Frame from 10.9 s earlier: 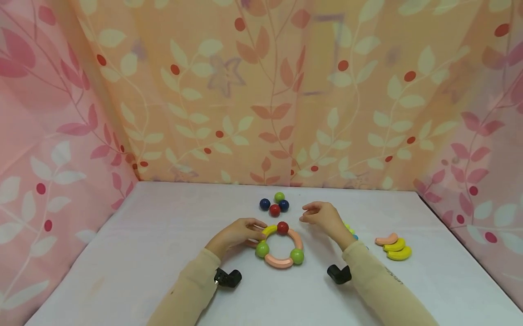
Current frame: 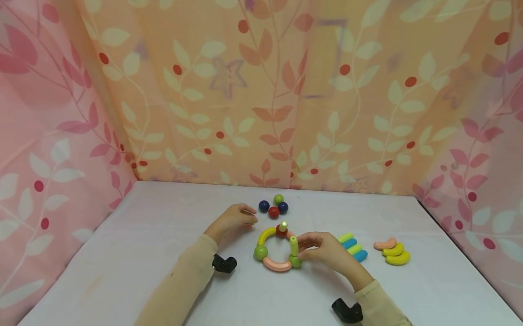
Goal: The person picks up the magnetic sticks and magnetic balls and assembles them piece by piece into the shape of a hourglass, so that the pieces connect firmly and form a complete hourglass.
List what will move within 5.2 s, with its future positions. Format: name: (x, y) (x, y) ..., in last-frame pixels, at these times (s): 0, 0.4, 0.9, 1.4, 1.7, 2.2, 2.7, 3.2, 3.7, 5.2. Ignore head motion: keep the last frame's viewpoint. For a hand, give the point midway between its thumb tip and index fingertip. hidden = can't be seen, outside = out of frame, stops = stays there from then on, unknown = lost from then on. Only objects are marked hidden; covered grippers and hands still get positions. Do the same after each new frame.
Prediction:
light green magnetic stick: (283, 226) (283, 226) (282, 226) (274, 229) stops
light green magnetic stick: (294, 246) (294, 246) (294, 246) (294, 239) (294, 234) (294, 232) stops
left hand: (256, 218) (255, 210) (266, 229) (263, 236) (266, 232) (270, 233) (270, 235) (268, 234) stops
right hand: (294, 249) (295, 255) (296, 259) (299, 249) (300, 243) (300, 240) (300, 238) (315, 229) (337, 226) (344, 235)

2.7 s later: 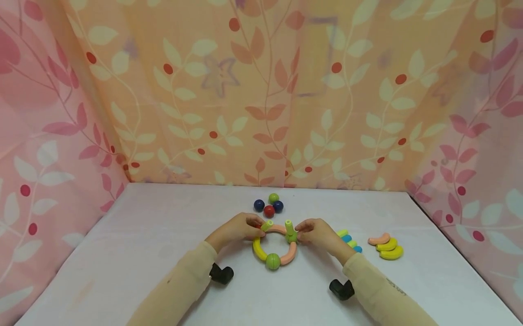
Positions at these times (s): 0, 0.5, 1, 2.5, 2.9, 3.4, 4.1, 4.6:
light green magnetic stick: (342, 234) (342, 234) (342, 234) (335, 232) (333, 231) (327, 228) (299, 234) hidden
right hand: (296, 236) (310, 227) (332, 223) (339, 232) (336, 232) (330, 233) (298, 239) unknown

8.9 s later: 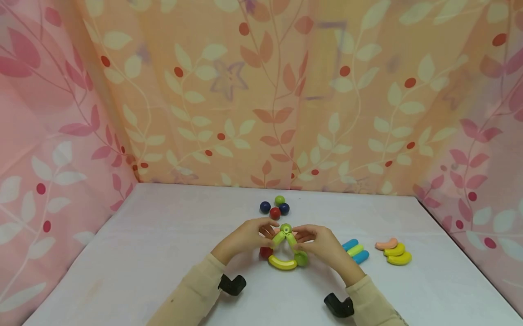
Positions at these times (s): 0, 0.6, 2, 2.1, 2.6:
left hand: (278, 238) (258, 202) (261, 206) (262, 206) unknown
right hand: (292, 239) (300, 245) (301, 251) (301, 251) unknown

